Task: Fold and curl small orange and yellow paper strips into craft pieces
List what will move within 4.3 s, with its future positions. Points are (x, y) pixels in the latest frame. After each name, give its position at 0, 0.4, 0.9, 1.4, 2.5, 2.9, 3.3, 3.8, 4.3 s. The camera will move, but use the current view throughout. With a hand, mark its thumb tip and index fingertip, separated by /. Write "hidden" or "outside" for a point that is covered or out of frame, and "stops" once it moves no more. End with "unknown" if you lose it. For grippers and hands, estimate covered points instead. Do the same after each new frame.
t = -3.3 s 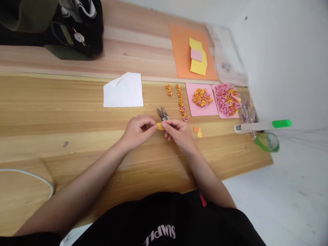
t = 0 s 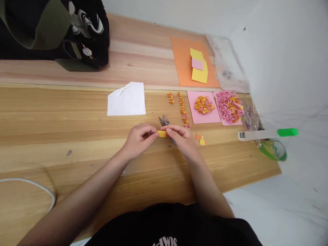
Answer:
right hand: (166, 128)/(161, 130) (163, 131)/(161, 131) (162, 131)/(161, 132) (162, 132)/(161, 133) (163, 131)/(162, 131) (162, 132)/(162, 132) (162, 133)/(162, 133) (159, 133)/(162, 135) (158, 136)/(161, 134)

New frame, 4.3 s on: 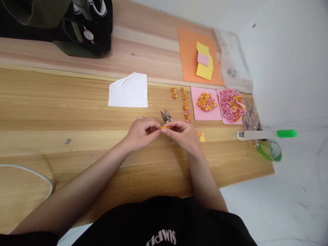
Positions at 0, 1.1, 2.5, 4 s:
right hand: (160, 130)/(163, 128) (160, 130)/(165, 130) (167, 127)/(166, 126) (164, 131)/(164, 128)

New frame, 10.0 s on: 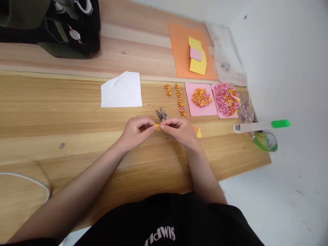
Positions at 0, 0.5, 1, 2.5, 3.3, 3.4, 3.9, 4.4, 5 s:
right hand: (157, 127)/(159, 127) (157, 127)/(158, 127) (156, 128)/(158, 127) (157, 127)/(159, 127) (158, 127)/(160, 126) (157, 127)/(159, 126) (157, 127)/(160, 127) (156, 128)/(162, 128) (152, 135)/(158, 125)

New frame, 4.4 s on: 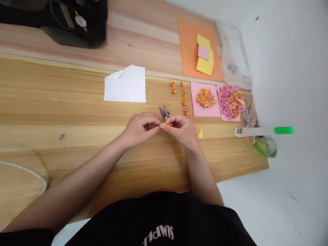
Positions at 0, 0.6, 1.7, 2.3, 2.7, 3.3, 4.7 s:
small yellow and orange paper strip: (164, 124) (164, 123) (223, 166) (189, 177) (188, 160) (189, 171) (195, 171)
left hand: (161, 127)/(159, 130) (162, 126)/(157, 126) (219, 174)/(211, 169) (194, 173)/(186, 179) (188, 159)/(182, 163) (190, 171)/(186, 170) (194, 174)/(193, 177)
right hand: (159, 126)/(165, 126) (155, 132)/(162, 123) (227, 175)/(221, 170) (189, 176)/(192, 178) (188, 166)/(186, 163) (191, 172)/(191, 172) (196, 171)/(197, 175)

